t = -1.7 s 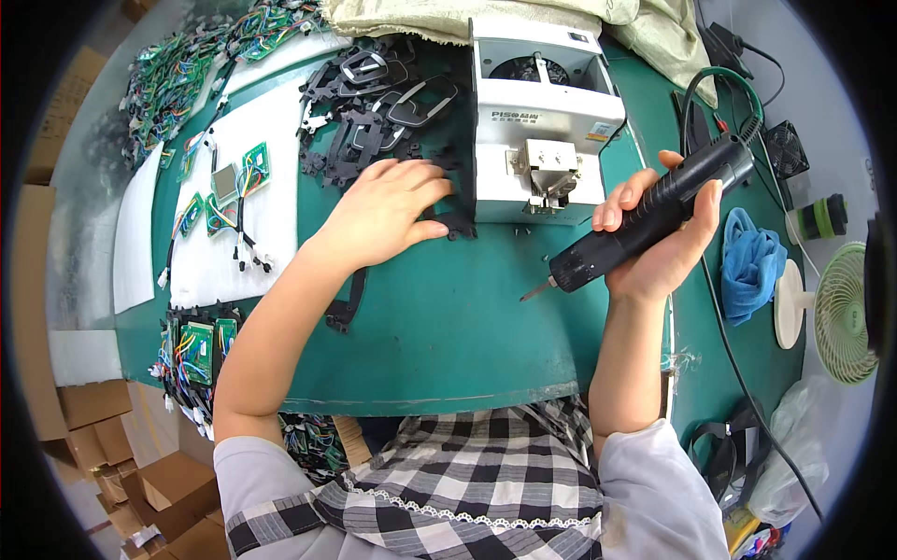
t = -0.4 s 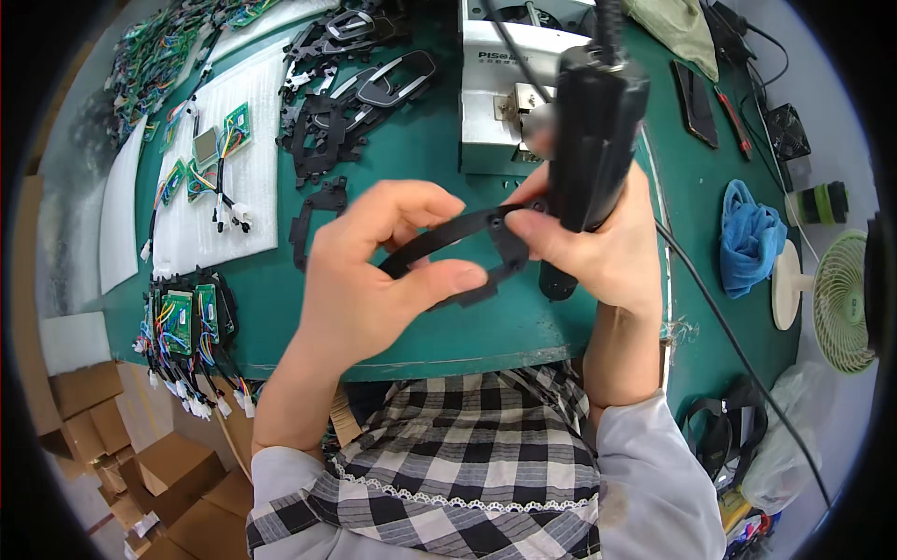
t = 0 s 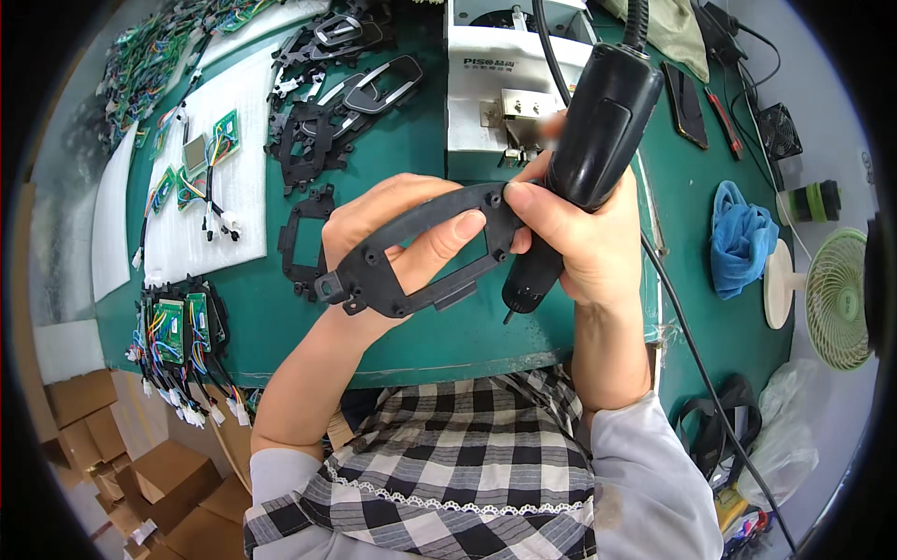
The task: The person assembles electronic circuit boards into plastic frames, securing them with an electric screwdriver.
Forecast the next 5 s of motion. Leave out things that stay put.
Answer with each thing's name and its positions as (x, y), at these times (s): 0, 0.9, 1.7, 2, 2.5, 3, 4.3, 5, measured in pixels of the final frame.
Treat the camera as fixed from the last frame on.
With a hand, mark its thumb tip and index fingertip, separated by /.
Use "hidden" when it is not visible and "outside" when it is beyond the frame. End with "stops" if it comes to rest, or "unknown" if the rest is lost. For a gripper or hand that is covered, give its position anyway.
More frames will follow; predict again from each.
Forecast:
black electric screwdriver: (582, 175) (509, 213) (476, 244) (513, 212) (608, 255) (637, 238) (646, 244) (623, 244)
black plastic frame: (418, 249) (441, 288) (443, 302) stops
black plastic frame: (307, 244) (376, 169) stops
green circuit board with wires: (163, 132) (163, 132) (163, 132) (163, 132) (169, 128) (141, 123) (251, 177) (251, 177)
green circuit board with wires: hidden hidden hidden hidden hidden hidden (160, 139) (113, 184)
left hand: (478, 225)/(462, 200) (373, 219)/(399, 189) (331, 172)/(321, 169) outside (176, 132)/(161, 126) (152, 126)/(143, 128) (159, 145)/(151, 151) (91, 133)/(96, 142)
right hand: (509, 193)/(542, 126) (495, 250)/(512, 183) (481, 284)/(487, 223) (474, 256)/(508, 187) (630, 308)/(583, 234) (664, 258)/(627, 197) (660, 273)/(633, 215) (641, 264)/(608, 205)

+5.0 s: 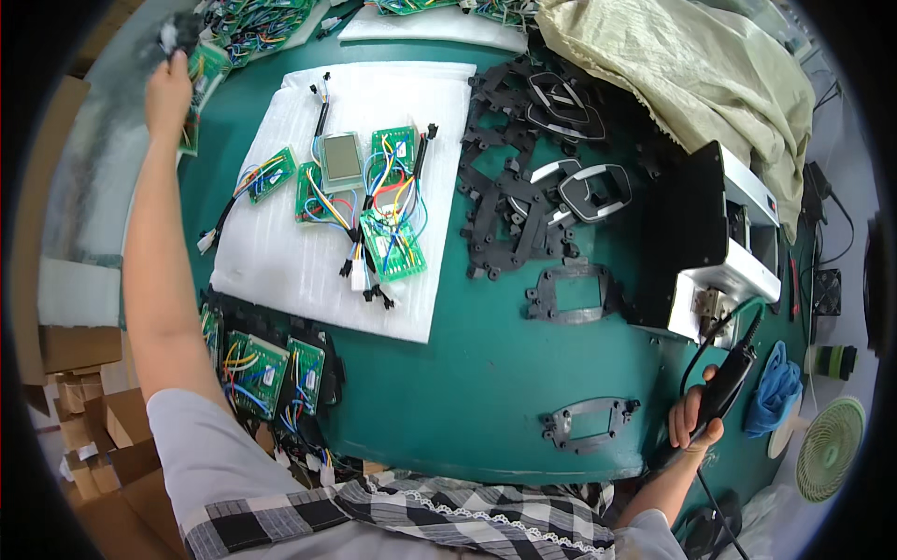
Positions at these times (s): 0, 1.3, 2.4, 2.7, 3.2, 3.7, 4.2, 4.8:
black electric screwdriver: (711, 402) (707, 413) (814, 396) (813, 383) (777, 393) (758, 394) (748, 392) (817, 383)
black plastic frame: (589, 423) (589, 423) (589, 423) (589, 423) (599, 401) stops
green circuit board with wires: (271, 175) (534, 385) (565, 340) (570, 385) (581, 380) stops
green circuit board with wires: (189, 129) (400, 224) stops
green circuit board with wires: (207, 67) (507, 166) stops
left hand: (181, 57)/(183, 70) (512, 405)/(523, 360) (562, 378)/(559, 332) (563, 421)/(582, 380) (575, 413)/(577, 375) (581, 416)/(588, 375) (578, 416)/(589, 374) (567, 415)/(573, 364)
right hand: (719, 422)/(709, 365) (718, 424)/(715, 357) (838, 416)/(859, 344) (824, 397)/(846, 321) (807, 400)/(808, 324) (761, 408)/(772, 319) (713, 418)/(736, 326) (845, 407)/(853, 312)

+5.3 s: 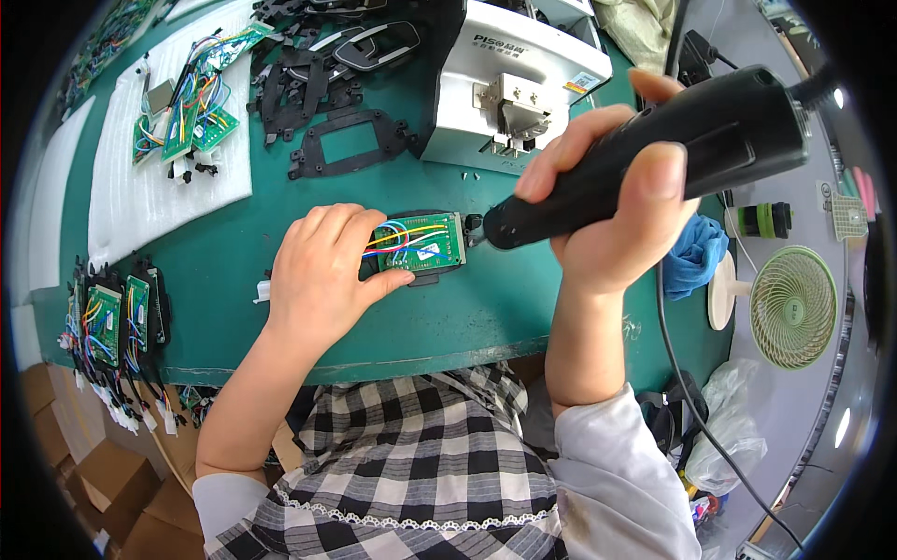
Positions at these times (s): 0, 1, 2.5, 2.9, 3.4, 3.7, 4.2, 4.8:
black electric screwdriver: (648, 161) (716, 110) (711, 93) (649, 128) (503, 150) (494, 161) (511, 155) (631, 171)
black plastic frame: (421, 244) (428, 248) (425, 252) (426, 249) (420, 260) (418, 262) (419, 257) (82, 308)
green circuit board with wires: (419, 242) (426, 247) (423, 251) (424, 246) (419, 254) (416, 257) (418, 253) (80, 310)
left hand: (396, 277)/(376, 223) (393, 283)/(382, 245) (389, 269)/(383, 248) (384, 255)/(381, 242) (381, 253)/(381, 242) (380, 253)/(382, 243) (394, 262)/(391, 230) (81, 317)/(59, 306)
right hand: (674, 157)/(630, 64) (802, 107)/(731, 27) (791, 77)/(720, 6) (742, 112)/(635, 17) (412, 222)/(450, 72) (395, 253)/(437, 95) (582, 149)/(490, 61) (711, 149)/(656, 104)

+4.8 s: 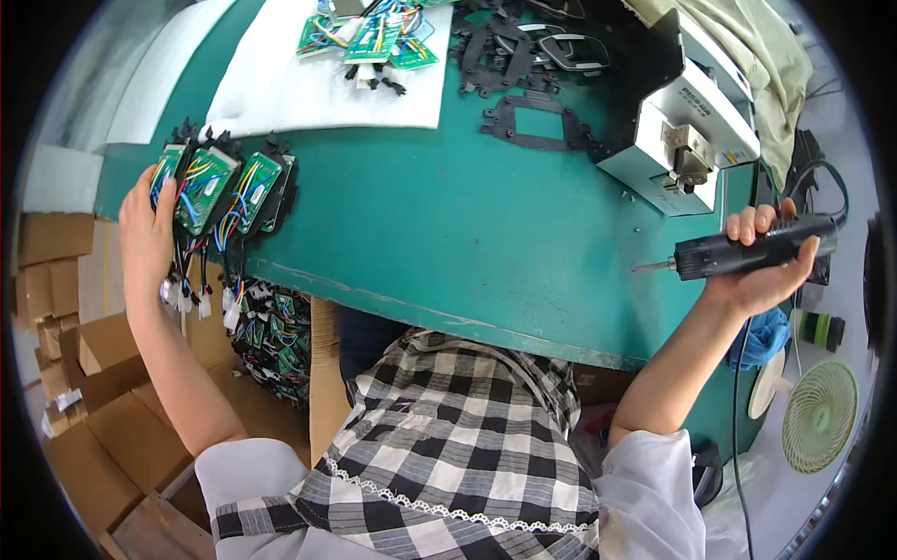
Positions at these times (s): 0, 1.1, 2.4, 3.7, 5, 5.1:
black electric screwdriver: (753, 246) (746, 262) (823, 261) (773, 237) (825, 217) (808, 235)
black plastic frame: (495, 56) (559, 61) (589, 262) (565, 260) (573, 253) (574, 250)
green circuit board with wires: (371, 39) (371, 39) outside (554, 260) (565, 252) (567, 248)
left hand: (167, 177)/(144, 159) (534, 70)/(525, 59) unknown
right hand: (815, 252)/(788, 199) (803, 271)/(784, 205) unknown

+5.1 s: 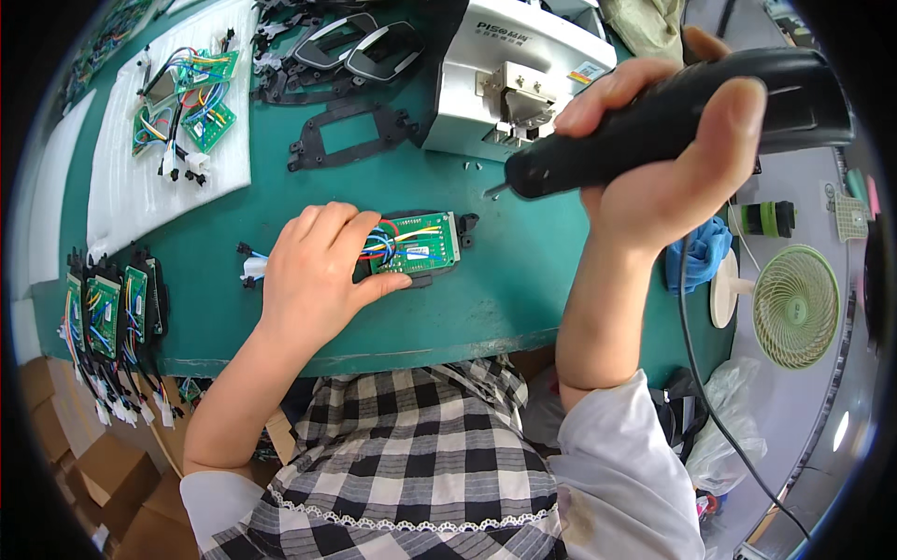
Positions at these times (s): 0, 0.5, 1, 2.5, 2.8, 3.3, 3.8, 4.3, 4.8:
black electric screwdriver: (680, 123) (615, 191) (703, 160) (544, 72) (703, 74) (562, 140) (496, 160) (571, 183) (620, 155)
black plastic frame: (416, 245) (417, 243) (428, 246) (427, 248) (430, 249) (422, 248) (418, 252) (421, 252) (53, 300)
green circuit board with wires: (416, 244) (415, 242) (427, 244) (425, 245) (428, 248) (419, 244) (414, 249) (418, 249) (51, 300)
left hand: (393, 283)/(370, 222) (393, 281)/(373, 217) (398, 283)/(381, 220) (393, 282)/(383, 246) (388, 262)/(380, 245) (382, 251)/(381, 236) (381, 249)/(384, 238) (391, 262)/(393, 223) (57, 311)/(45, 307)
right hand: (760, 103)/(678, 27) (620, 216)/(588, 107) (799, 177)/(731, 64) (540, 59)/outside (779, 42)/outside (605, 163)/(519, 31) (461, 225)/(465, 75) (704, 202)/(580, 56) (716, 133)/(648, 76)

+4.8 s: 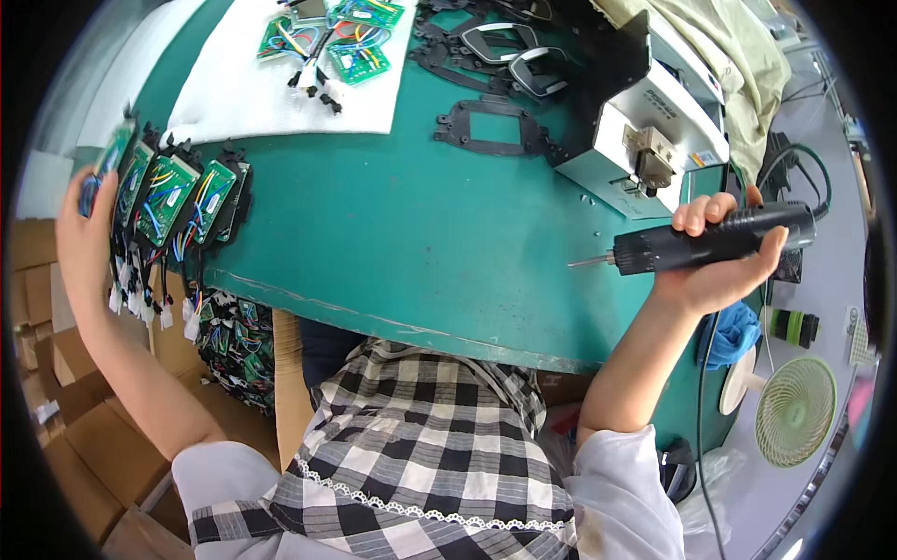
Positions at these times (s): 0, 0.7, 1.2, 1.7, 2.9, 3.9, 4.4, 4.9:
black electric screwdriver: (712, 239) (703, 244) (733, 272) (722, 265) (736, 255) (729, 287) (733, 267) (728, 261)
black plastic frame with silver trim: (541, 71) (543, 71) (518, 276) (528, 283) (528, 279) (539, 283) (529, 279) (526, 279)
green circuit board with wires: (109, 157) (121, 171) (121, 171) hidden hidden hidden hidden hidden
green circuit board with wires: (371, 13) (371, 13) (371, 13) outside (525, 279) (544, 280) (529, 277) (525, 277)
left hand: (113, 170)/(98, 161) (505, 55)/(535, 57) (539, 249)/(539, 226) (351, 14)/outside (505, 311)/(525, 259) (548, 285)/(543, 267) (505, 308)/(528, 251) (502, 305)/(527, 252)
right hand: (785, 246)/(751, 185) (771, 249)/(740, 185) (797, 294)/(784, 218) (784, 279)/(767, 215) (762, 263)/(741, 185) (802, 344)/(794, 228) (762, 283)/(742, 197) (733, 273)/(718, 192)

